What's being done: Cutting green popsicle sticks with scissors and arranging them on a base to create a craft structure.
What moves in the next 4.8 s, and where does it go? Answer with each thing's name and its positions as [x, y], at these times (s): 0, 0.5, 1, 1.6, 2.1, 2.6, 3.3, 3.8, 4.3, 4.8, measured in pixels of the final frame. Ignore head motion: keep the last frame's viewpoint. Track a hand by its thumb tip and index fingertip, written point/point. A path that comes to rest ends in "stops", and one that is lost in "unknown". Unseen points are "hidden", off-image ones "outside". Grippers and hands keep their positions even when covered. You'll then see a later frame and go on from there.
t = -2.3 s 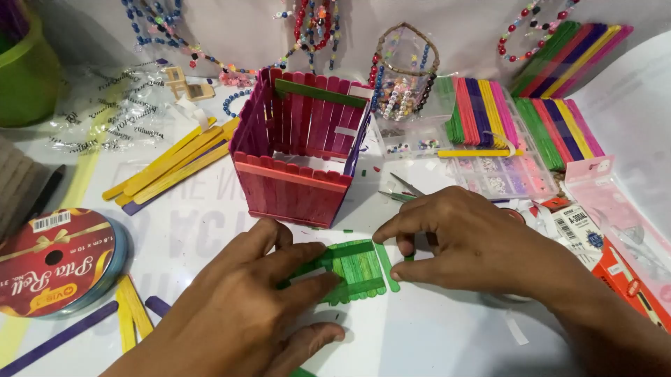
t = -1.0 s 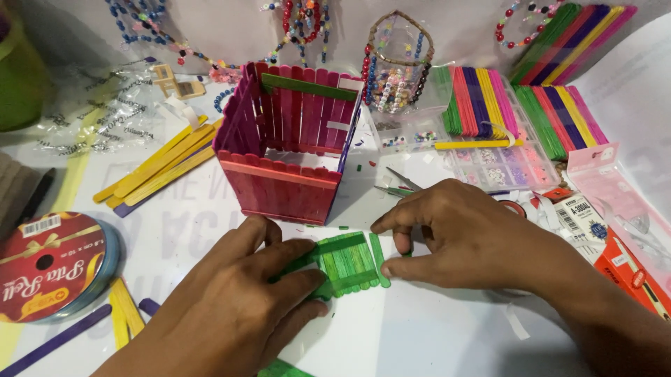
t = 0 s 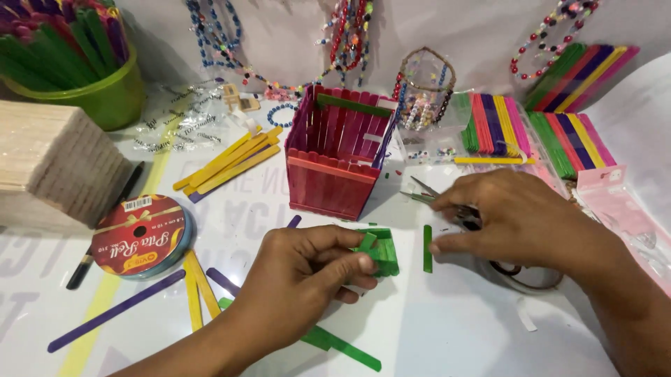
short green popsicle stick with rounded end: [428, 248] [422, 266] [364, 236] [386, 242] [373, 286] [378, 277] [376, 258] [371, 251] [365, 255] [386, 272]
short green popsicle stick piece: [367, 243] [361, 271] [354, 227] [374, 244] [368, 301] [376, 283] [376, 260] [371, 253] [366, 257] [386, 274]
left hand: [368, 262]/[375, 250] [372, 263]/[366, 265] [356, 244]/[352, 236] [369, 259]/[363, 252] [378, 290]/[369, 274] [379, 293]/[373, 276] [350, 292]/[354, 274] [377, 305]/[373, 223] [378, 282]/[382, 248] [349, 285]/[382, 269]
right hand: [438, 251]/[436, 210] [439, 259]/[444, 252] [374, 268]/[383, 270] [404, 241]/[413, 228] [385, 264]/[388, 256] [391, 268]/[392, 252] [394, 264]/[392, 262] [397, 253]/[400, 252] [398, 252]/[397, 253] [410, 263]/[407, 265]

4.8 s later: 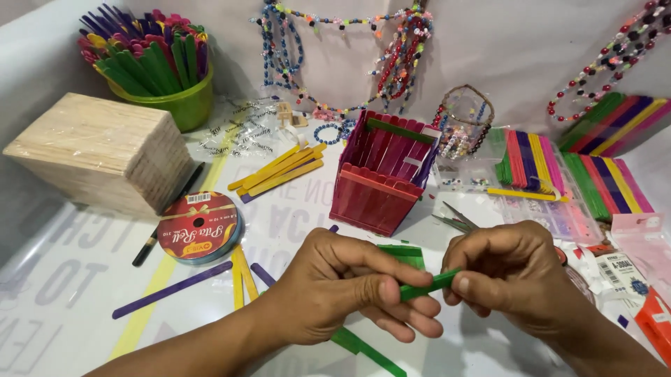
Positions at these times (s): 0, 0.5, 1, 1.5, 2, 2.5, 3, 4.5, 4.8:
black-handled scissors: [464, 223] [464, 223] [464, 223] [464, 223] [508, 244] [538, 244] [492, 272] [407, 273] [411, 275]
short green popsicle stick with rounded end: [430, 285] [430, 287] [412, 283] [400, 258] [394, 244] [387, 231] [378, 215] [380, 228] [381, 232]
short green popsicle stick piece: [430, 287] [430, 289] [412, 284] [400, 259] [394, 245] [387, 232] [378, 217] [379, 230] [380, 233]
thin pink strip: hidden hidden hidden hidden hidden [512, 244] [324, 333] [360, 356] [360, 356]
left hand: [399, 290]/[427, 281] [394, 285]/[416, 287] [425, 291]/[432, 278] [391, 263]/[398, 271] [391, 249]/[396, 250] [383, 235]/[389, 236] [372, 221]/[382, 219] [376, 232]/[385, 242] [377, 237]/[385, 251]
right hand: [451, 280]/[446, 282] [460, 288]/[459, 291] [427, 285]/[438, 290] [548, 267]/[553, 261] [535, 288]/[538, 260] [585, 283]/[574, 255] [519, 340]/[488, 254] [431, 358]/[403, 294] [421, 369]/[406, 288]

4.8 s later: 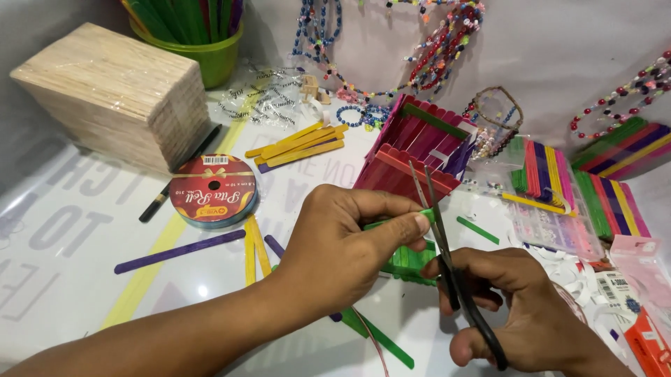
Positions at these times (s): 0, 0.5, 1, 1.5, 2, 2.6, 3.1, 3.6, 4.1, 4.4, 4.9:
black-handled scissors: [448, 264] [447, 266] [455, 262] [453, 267] [472, 249] [557, 228] [554, 235] [547, 246] [520, 234] [516, 230] [514, 235]
short green popsicle stick with rounded end: [425, 217] [427, 221] [431, 223] [436, 236] [435, 233] [439, 244] [434, 238] [424, 214] [372, 120] [381, 128] [386, 137]
short green popsicle stick piece: [424, 218] [426, 222] [431, 224] [436, 237] [435, 234] [439, 245] [433, 239] [424, 215] [372, 121] [381, 129] [386, 138]
left hand: [421, 221]/[426, 237] [427, 228]/[431, 232] [431, 230]/[436, 234] [435, 243]/[441, 248] [434, 238]/[439, 242] [441, 246]/[450, 242] [434, 241]/[443, 238] [424, 224]/[428, 210] [365, 134]/[371, 115] [378, 141]/[380, 125] [382, 148]/[384, 134]
right hand: [438, 358]/[427, 278] [435, 350]/[440, 292] [423, 314]/[448, 292] [426, 344]/[446, 306] [438, 304]/[472, 296] [527, 276]/[577, 262] [511, 287]/[562, 258] [527, 301]/[566, 257] [513, 282]/[552, 246] [510, 273]/[551, 248] [535, 268]/[553, 256]

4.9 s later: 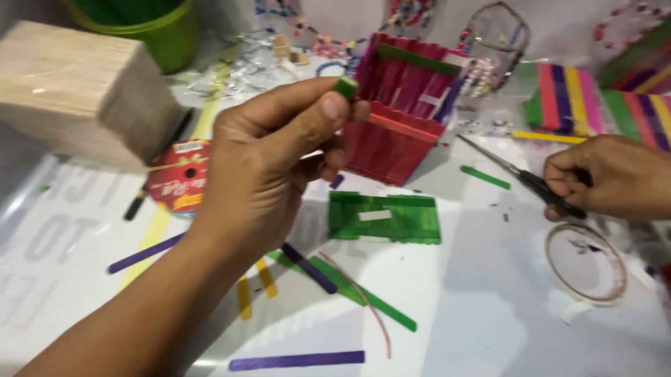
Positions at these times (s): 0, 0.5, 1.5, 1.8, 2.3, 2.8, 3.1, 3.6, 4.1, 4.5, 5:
black-handled scissors: [526, 179] [528, 163] [521, 175] stops
short green popsicle stick with rounded end: [345, 89] [403, 164] [418, 189] [431, 209] [429, 210] [411, 165] [439, 234] [437, 240] [443, 248] [435, 258] [441, 234]
short green popsicle stick piece: [345, 90] [403, 165] [418, 190] [431, 210] [428, 211] [411, 166] [439, 235] [437, 241] [442, 250] [435, 258] [441, 234]
cut green popsicle stick: [485, 177] [485, 177] [496, 188] [503, 224] [444, 272] [473, 266] [479, 236] [475, 237] [458, 242] [443, 246] [444, 232]
left hand: [339, 103]/[345, 85] [398, 179]/[405, 160] [413, 202]/[418, 195] [428, 224]/[432, 218] [430, 223]/[431, 215] [414, 189]/[407, 171] [442, 261]/[444, 243] [442, 264]/[444, 249] [440, 259]/[448, 252] [442, 269]/[447, 260] [443, 247]/[445, 231]
right hand: [561, 210]/[580, 194] [504, 177]/[496, 164] [492, 190]/[489, 188] [509, 220]/[503, 228] [477, 285]/[474, 271] [478, 274]/[486, 272] [478, 235]/[477, 225] [468, 245]/[468, 213] [459, 246]/[450, 207] [442, 254]/[447, 211] [428, 280]/[444, 177]

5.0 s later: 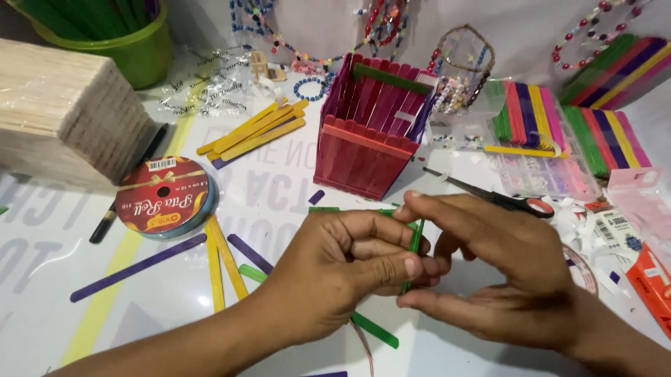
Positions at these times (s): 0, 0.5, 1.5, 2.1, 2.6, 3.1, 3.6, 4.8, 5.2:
short green popsicle stick with rounded end: [412, 254] [416, 259] [432, 260] [418, 253] [415, 258] [428, 271] [430, 254] [431, 269] [423, 269]
short green popsicle stick piece: [412, 254] [416, 259] [432, 260] [418, 253] [415, 258] [428, 271] [430, 254] [431, 269] [423, 269]
cut green popsicle stick: [415, 251] [420, 257] [435, 258] [420, 252] [417, 258] [430, 269] [433, 253] [437, 268] [428, 266]
left hand: [414, 267]/[416, 250] [424, 277]/[426, 264] [434, 287]/[436, 270] [427, 265]/[434, 253] [423, 274]/[433, 254] [435, 294]/[446, 273] [431, 281]/[429, 286] [427, 285]/[428, 263] [418, 286]/[418, 262]
right hand: [402, 301]/[412, 199] [398, 302]/[422, 212] [405, 308]/[431, 224] [410, 317]/[428, 195] [403, 305]/[418, 204] [410, 305]/[425, 226] [408, 306]/[424, 197] [454, 273]/[452, 261] [440, 263]/[443, 252]

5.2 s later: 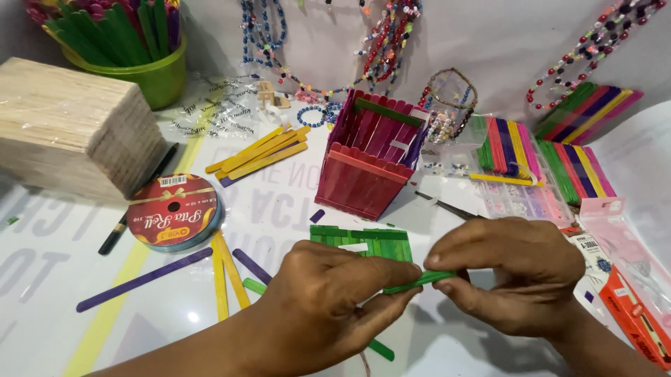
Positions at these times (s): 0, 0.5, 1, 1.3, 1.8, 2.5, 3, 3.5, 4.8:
black-handled scissors: [457, 210] [457, 210] [457, 210] [457, 210] [457, 210] [495, 221] [509, 223] [547, 176] [434, 266]
short green popsicle stick with rounded end: [419, 281] [442, 305] [433, 282] [426, 274] [389, 242] [396, 230] [389, 224] [360, 188] [397, 221]
short green popsicle stick piece: [419, 281] [442, 305] [433, 282] [426, 274] [389, 242] [396, 230] [389, 224] [360, 188] [397, 221]
cut green popsicle stick: [424, 279] [444, 303] [437, 279] [429, 273] [396, 239] [402, 229] [396, 221] [364, 183] [403, 218]
left hand: [416, 295]/[416, 274] [419, 358]/[441, 341] [421, 354]/[434, 269] [410, 285]/[410, 275] [393, 245]/[392, 240] [387, 237]/[386, 238] [378, 228]/[379, 234] [347, 198]/[356, 195] [382, 227]/[385, 230]
right hand: [434, 276]/[436, 267] [442, 317]/[433, 303] [444, 280]/[444, 276] [420, 279]/[416, 270] [495, 198]/[499, 185] [514, 250]/[517, 235] [548, 248]/[525, 232] [585, 240]/[512, 213] [479, 375]/[415, 287]

